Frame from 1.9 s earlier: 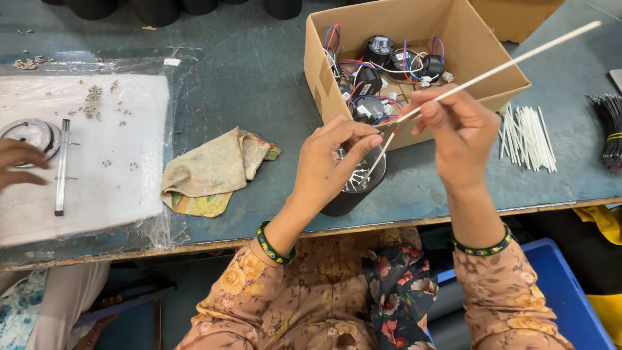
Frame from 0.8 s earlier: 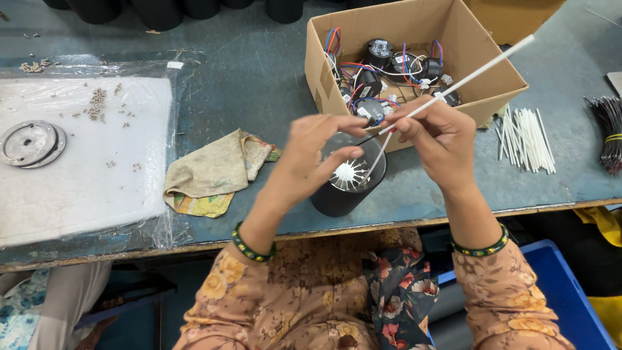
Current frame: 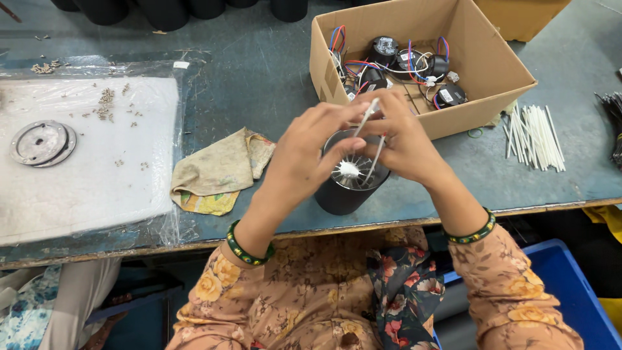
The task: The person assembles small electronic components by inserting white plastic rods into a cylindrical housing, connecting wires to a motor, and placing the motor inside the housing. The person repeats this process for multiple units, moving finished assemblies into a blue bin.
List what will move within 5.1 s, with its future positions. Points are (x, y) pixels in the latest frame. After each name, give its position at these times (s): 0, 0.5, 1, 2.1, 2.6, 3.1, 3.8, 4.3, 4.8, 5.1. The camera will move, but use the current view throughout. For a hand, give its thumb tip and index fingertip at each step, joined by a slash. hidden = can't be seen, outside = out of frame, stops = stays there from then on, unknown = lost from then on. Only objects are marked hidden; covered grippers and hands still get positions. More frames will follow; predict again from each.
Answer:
round black motor with wires: (439, 65) (439, 65) (439, 65) hidden hidden (541, 155) (399, 181) stops
white plastic rod: (363, 121) (360, 131) (364, 133) (354, 127) stops
left hand: (359, 146)/(361, 112) (363, 148)/(345, 140) (362, 151)/(344, 144) (336, 205)/(310, 166) (334, 200)/(312, 166) (306, 187)/(300, 172) (389, 151)/(393, 139) (399, 168)/(398, 161) (396, 172)/(392, 167) (396, 171)/(388, 167)
right hand: (350, 149)/(348, 129) (406, 146)/(403, 141) (384, 181)/(380, 177) (427, 94)/(435, 85) unknown

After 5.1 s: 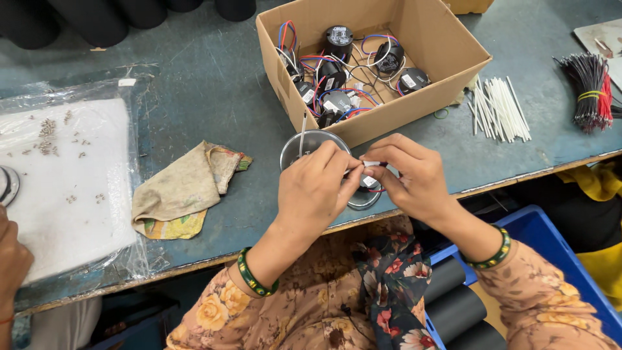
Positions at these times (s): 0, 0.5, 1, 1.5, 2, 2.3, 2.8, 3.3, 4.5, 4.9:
round black motor with wires: (367, 181) (367, 181) (367, 181) (367, 181) (367, 181) (367, 181) (367, 181) (367, 181) (464, 247) (449, 237)
white plastic rod: (302, 136) (302, 136) (321, 148) (335, 157) (335, 160) (335, 160) (335, 153) (336, 146) hidden hidden
left hand: (360, 170)/(351, 167) (301, 139)/(287, 109) (353, 166)/(350, 158) (349, 160)/(343, 155) (347, 161)/(341, 156) (347, 161)/(342, 157) (347, 162)/(341, 158) (299, 168)/(288, 149) (474, 226)/(480, 195) (451, 237)/(427, 215)
right hand: (369, 168)/(369, 158) (395, 175)/(385, 161) (374, 146)/(371, 129) (368, 161)/(367, 142) (364, 162)/(364, 146) (359, 164)/(360, 148) (353, 159)/(354, 145) (413, 175)/(420, 156) (480, 271)/(458, 218) (456, 227)/(437, 206)

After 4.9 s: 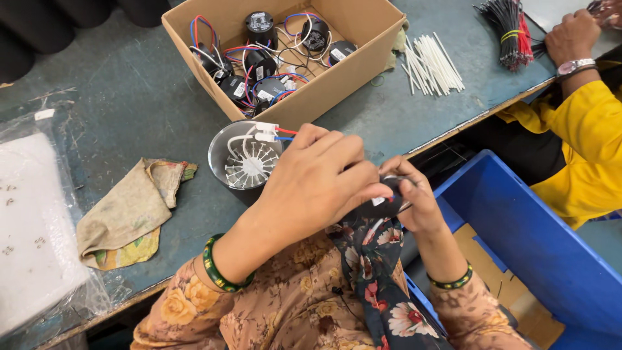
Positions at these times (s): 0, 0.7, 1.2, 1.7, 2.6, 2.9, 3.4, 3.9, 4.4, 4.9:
round black motor with wires: (381, 197) (350, 214) (343, 214) (392, 183) (328, 242) (293, 263) (235, 335) (71, 210) (234, 180) (243, 158)
left hand: (384, 197)/(358, 181) (358, 175)/(353, 170) (358, 170)/(354, 165) (350, 177)/(331, 148) (334, 272)/(308, 218) (308, 299)/(263, 235) outside/(182, 297) (132, 240)/(27, 199) (226, 198)/(227, 158) (276, 204)/(229, 122)
right hand: (403, 186)/(385, 170) (345, 176)/(345, 166) (364, 238)/(343, 175) (429, 185)/(380, 161) (339, 279)/(322, 212) (319, 315)/(292, 226) (231, 234)/(205, 168) (226, 215)/(218, 202) (248, 163)/(236, 141) (264, 160)/(243, 116)

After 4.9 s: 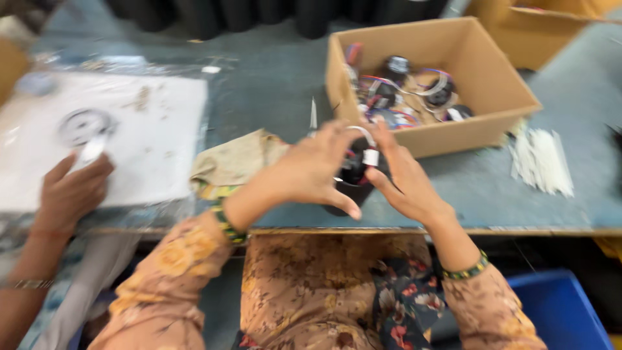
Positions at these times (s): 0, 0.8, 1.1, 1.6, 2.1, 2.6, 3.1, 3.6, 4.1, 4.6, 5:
black cylindrical housing: (352, 175) (31, 105) (0, 150) hidden hidden hidden hidden hidden hidden hidden hidden
black cylindrical housing: hidden hidden hidden outside outside outside outside outside (403, 241) (333, 174) (330, 175)
round black motor with wires: (360, 158) (8, 76) outside hidden hidden hidden hidden hidden hidden hidden hidden
left hand: (360, 209)/(358, 127) (50, 97)/outside (9, 130)/outside (266, 175)/(262, 157) (415, 241)/(419, 232) (402, 234)/(404, 228) (391, 231)/(392, 227) (414, 240)/(417, 231) (372, 283)/(367, 195) (333, 180)/(330, 156) (329, 172)/(330, 164)
right hand: (367, 170)/(368, 128) (376, 210)/(374, 199) (372, 209)/(369, 202) (377, 243)/(376, 239) outside outside outside outside (372, 282)/(399, 228) (313, 219)/(344, 168) (481, 183)/(483, 183)

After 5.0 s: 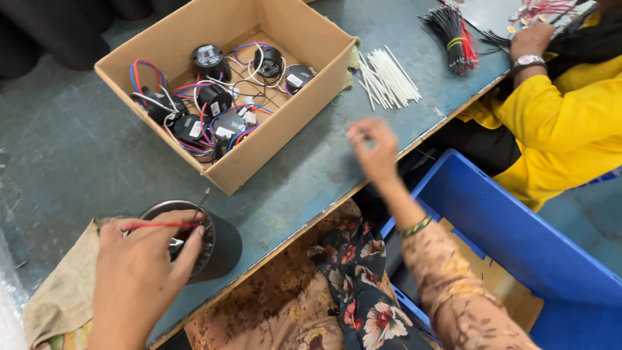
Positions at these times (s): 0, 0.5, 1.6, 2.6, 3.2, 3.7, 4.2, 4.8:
white plastic rod: hidden hidden (407, 61) (287, 179) (300, 144) (274, 111) (277, 115) (286, 137)
white plastic rod: hidden hidden (409, 68) (289, 179) (303, 146) (277, 117) (279, 123) (285, 143)
left hand: (195, 234)/(191, 223) (173, 231)/(181, 226) (173, 231)/(181, 227) (192, 243)/(188, 225) (208, 232)/(193, 229) (211, 231)/(202, 227) (214, 232)/(204, 225) (214, 215)/(199, 208)
right hand: (352, 134)/(354, 132) (409, 71)/(410, 68) (405, 75)/(406, 73) (282, 196)/(279, 191) (280, 180)/(279, 172) (254, 157)/(251, 145) (252, 169)/(253, 155) (235, 182)/(238, 168)

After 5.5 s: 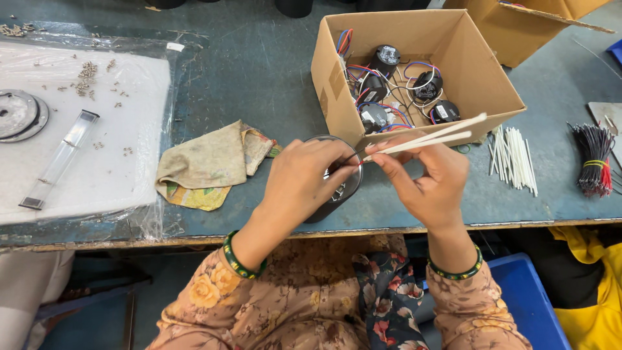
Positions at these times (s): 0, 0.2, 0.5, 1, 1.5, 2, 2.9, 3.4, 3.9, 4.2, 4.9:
white plastic rod: (426, 137) (398, 134) (395, 133) (373, 126) (379, 132) (364, 143) (358, 145) (352, 150) (358, 156) (346, 141) (346, 141)
white plastic rod: (420, 146) (398, 142) (396, 143) (382, 147) (420, 161) (391, 171) (385, 176) (385, 176) (385, 177) (386, 177) (429, 180)
left hand: (355, 170)/(348, 163) (352, 163)/(344, 155) (350, 166)/(346, 128) (362, 152)/(360, 138) (363, 154)/(359, 147) (356, 164)/(344, 155) (360, 163)/(350, 152) (365, 162)/(353, 153) (365, 172)/(344, 161) (347, 169)/(336, 128) (313, 176)/(317, 170)
right hand: (379, 153)/(385, 145) (366, 156)/(371, 146) (358, 160)/(362, 151) (362, 161)/(370, 151) (394, 174)/(395, 171) (371, 185)/(372, 183) (367, 190)/(367, 188) (366, 190)/(367, 188) (366, 190)/(368, 187) (367, 191)/(368, 189) (401, 182)/(400, 177)

